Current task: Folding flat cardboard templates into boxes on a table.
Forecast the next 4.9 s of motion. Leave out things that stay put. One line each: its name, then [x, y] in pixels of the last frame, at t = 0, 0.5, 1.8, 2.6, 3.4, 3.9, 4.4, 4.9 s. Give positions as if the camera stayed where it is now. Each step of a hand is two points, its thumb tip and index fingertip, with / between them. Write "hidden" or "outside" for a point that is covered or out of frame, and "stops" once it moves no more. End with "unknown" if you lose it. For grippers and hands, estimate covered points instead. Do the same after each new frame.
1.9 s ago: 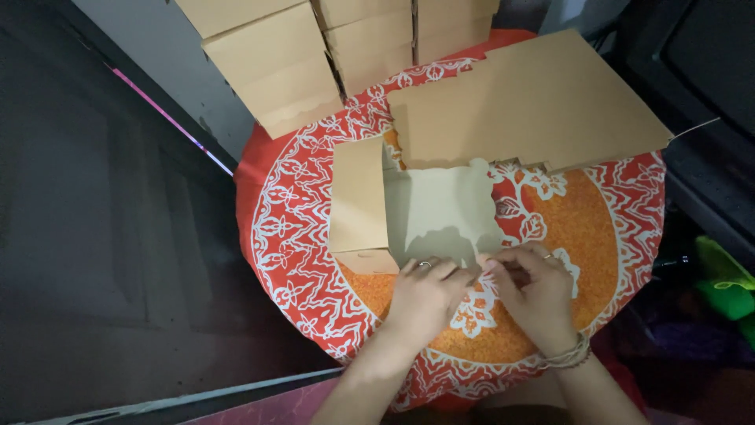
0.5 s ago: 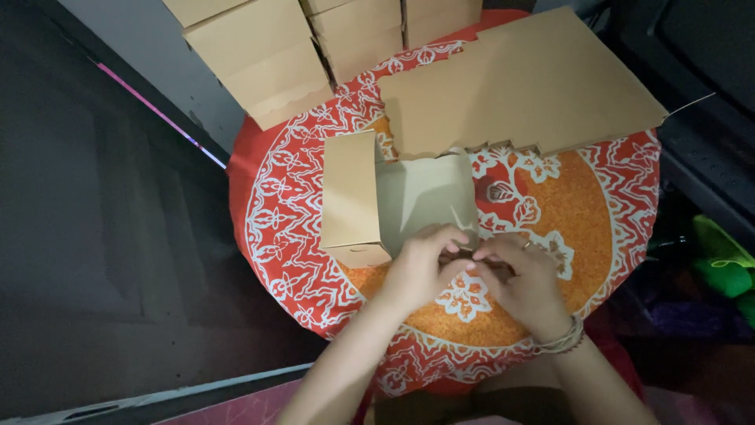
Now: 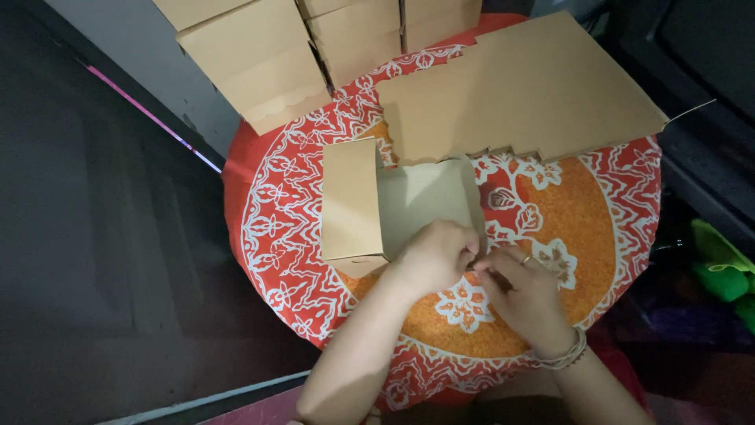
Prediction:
left hand: [471, 254]/[472, 257] [474, 243]/[477, 247] [483, 243]/[490, 245] [481, 256]/[485, 248] [466, 257]/[475, 257] stops
right hand: [480, 269]/[476, 268] [490, 263]/[485, 268] [493, 256]/[491, 265] [495, 257]/[492, 263] [485, 271]/[485, 267] stops

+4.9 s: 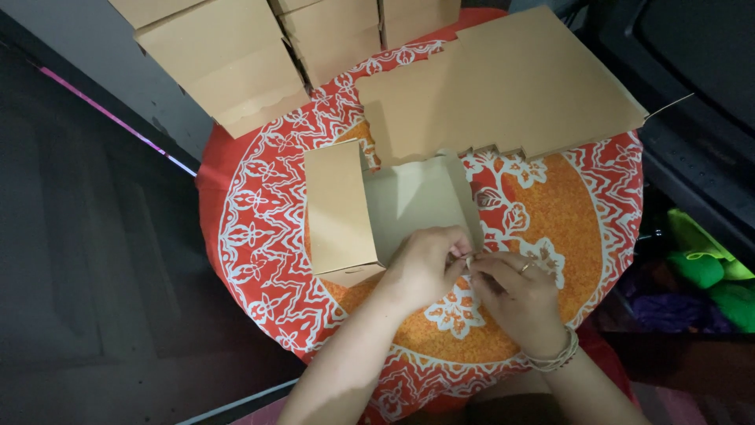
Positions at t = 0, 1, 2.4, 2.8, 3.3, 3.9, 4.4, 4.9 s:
right hand: [473, 269]/[475, 267] [475, 272]/[483, 283] [468, 260]/[473, 270] [469, 261]/[470, 266] [472, 258]/[468, 264] [475, 262]/[475, 271] [483, 259]/[485, 266] [484, 259]/[479, 269]

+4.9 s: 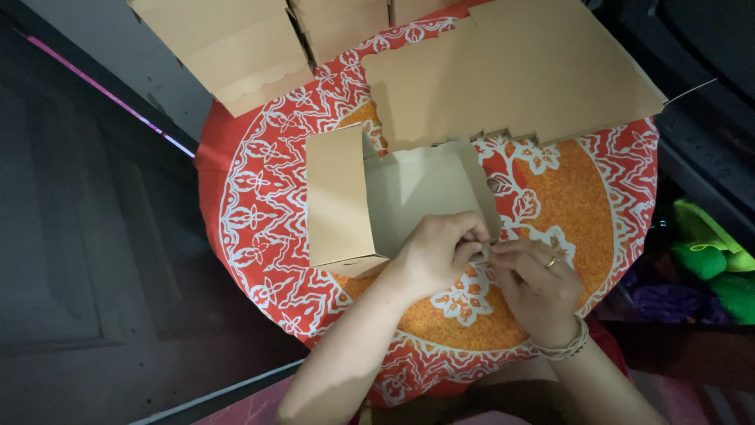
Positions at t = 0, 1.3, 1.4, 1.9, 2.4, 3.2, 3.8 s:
left hand: [477, 245]/[484, 244] [470, 251]/[476, 244] [470, 250]/[475, 243] [469, 256]/[477, 248] [477, 253]/[483, 245] [469, 251]/[471, 251] [464, 255]/[464, 241]
right hand: [495, 248]/[489, 259] [485, 252]/[485, 258] [480, 257]/[479, 260] [480, 257]/[475, 257] [488, 249]/[483, 257] [477, 264]/[472, 267] [476, 265]/[473, 253]

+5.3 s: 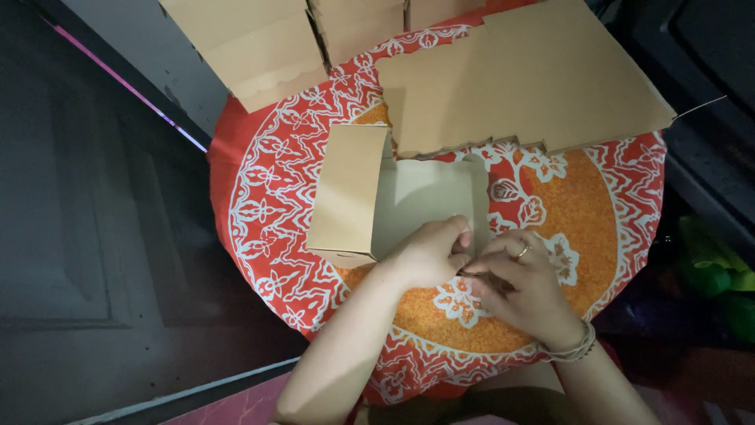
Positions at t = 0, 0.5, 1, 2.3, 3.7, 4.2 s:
brown cardboard box with lid: [395, 202] [389, 203] [406, 233] [445, 196] stops
left hand: [466, 260]/[465, 247] [480, 293]/[468, 266] [459, 327]/[468, 335] [436, 301]/[444, 285] [496, 287]/[495, 282] [489, 287]/[494, 278]
right hand: [470, 280]/[470, 271] [471, 277]/[473, 268] [497, 264]/[498, 263] [523, 276]/[519, 260] [515, 271]/[507, 275] [505, 288]/[511, 292]

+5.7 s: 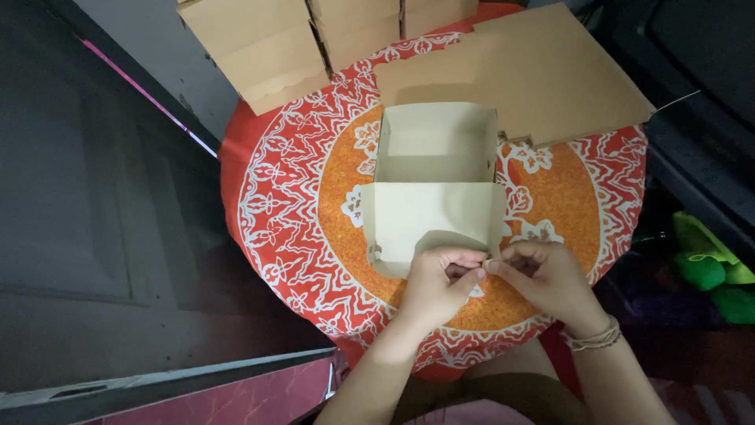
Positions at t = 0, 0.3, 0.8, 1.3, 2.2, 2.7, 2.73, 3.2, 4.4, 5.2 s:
brown cardboard box with lid: [434, 187] [437, 188] [436, 186] [437, 186] [441, 184] [437, 183] [437, 184] [431, 190] [449, 202] [444, 211]
left hand: [484, 271]/[484, 257] [483, 273]/[484, 258] [485, 274]/[488, 258] [488, 274]/[488, 257] [477, 281]/[483, 264] [459, 281]/[464, 288] [455, 284]/[460, 289] [423, 289]/[433, 288] [407, 292]/[414, 292] [394, 247]/[360, 206]
right hand: [494, 266]/[495, 267] [493, 269]/[492, 270] [491, 271]/[492, 269] [490, 272]/[490, 269] [496, 262]/[505, 242] [495, 259]/[502, 240] [495, 260]/[502, 240] [495, 262]/[518, 223] [522, 254]/[561, 223] [473, 330]/[470, 309]

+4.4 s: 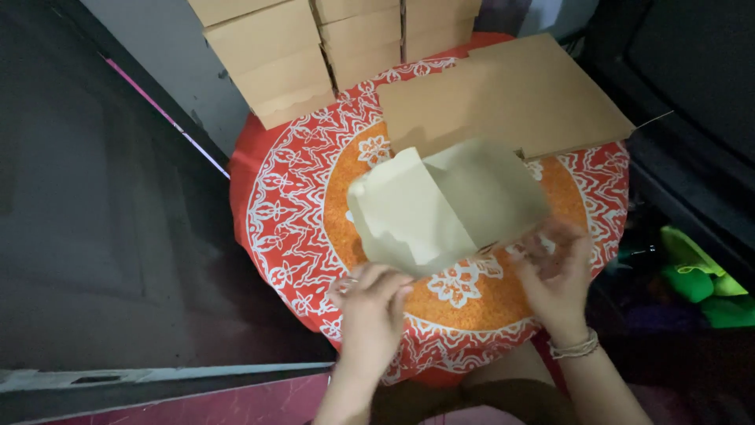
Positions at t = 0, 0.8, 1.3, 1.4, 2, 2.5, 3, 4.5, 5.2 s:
brown cardboard box with lid: [446, 205] [442, 212] [458, 221] [459, 222] [490, 227] [476, 260] [470, 249] [463, 243] [456, 241]
left hand: [408, 291]/[415, 289] [396, 246]/[365, 207] [383, 230]/[380, 203] [383, 228]/[385, 205] [411, 253]/[421, 187] [416, 327]/[430, 256] [452, 331]/[444, 260] [446, 302]/[474, 256] [450, 294]/[458, 264]
right hand: [514, 255]/[549, 226] [470, 323]/[467, 304] [531, 243]/[541, 216] [531, 214]/[559, 154] [529, 222]/[524, 181] [544, 251]/[523, 218] [526, 258]/[528, 238] [529, 255]/[550, 252] [504, 270]/[507, 227]

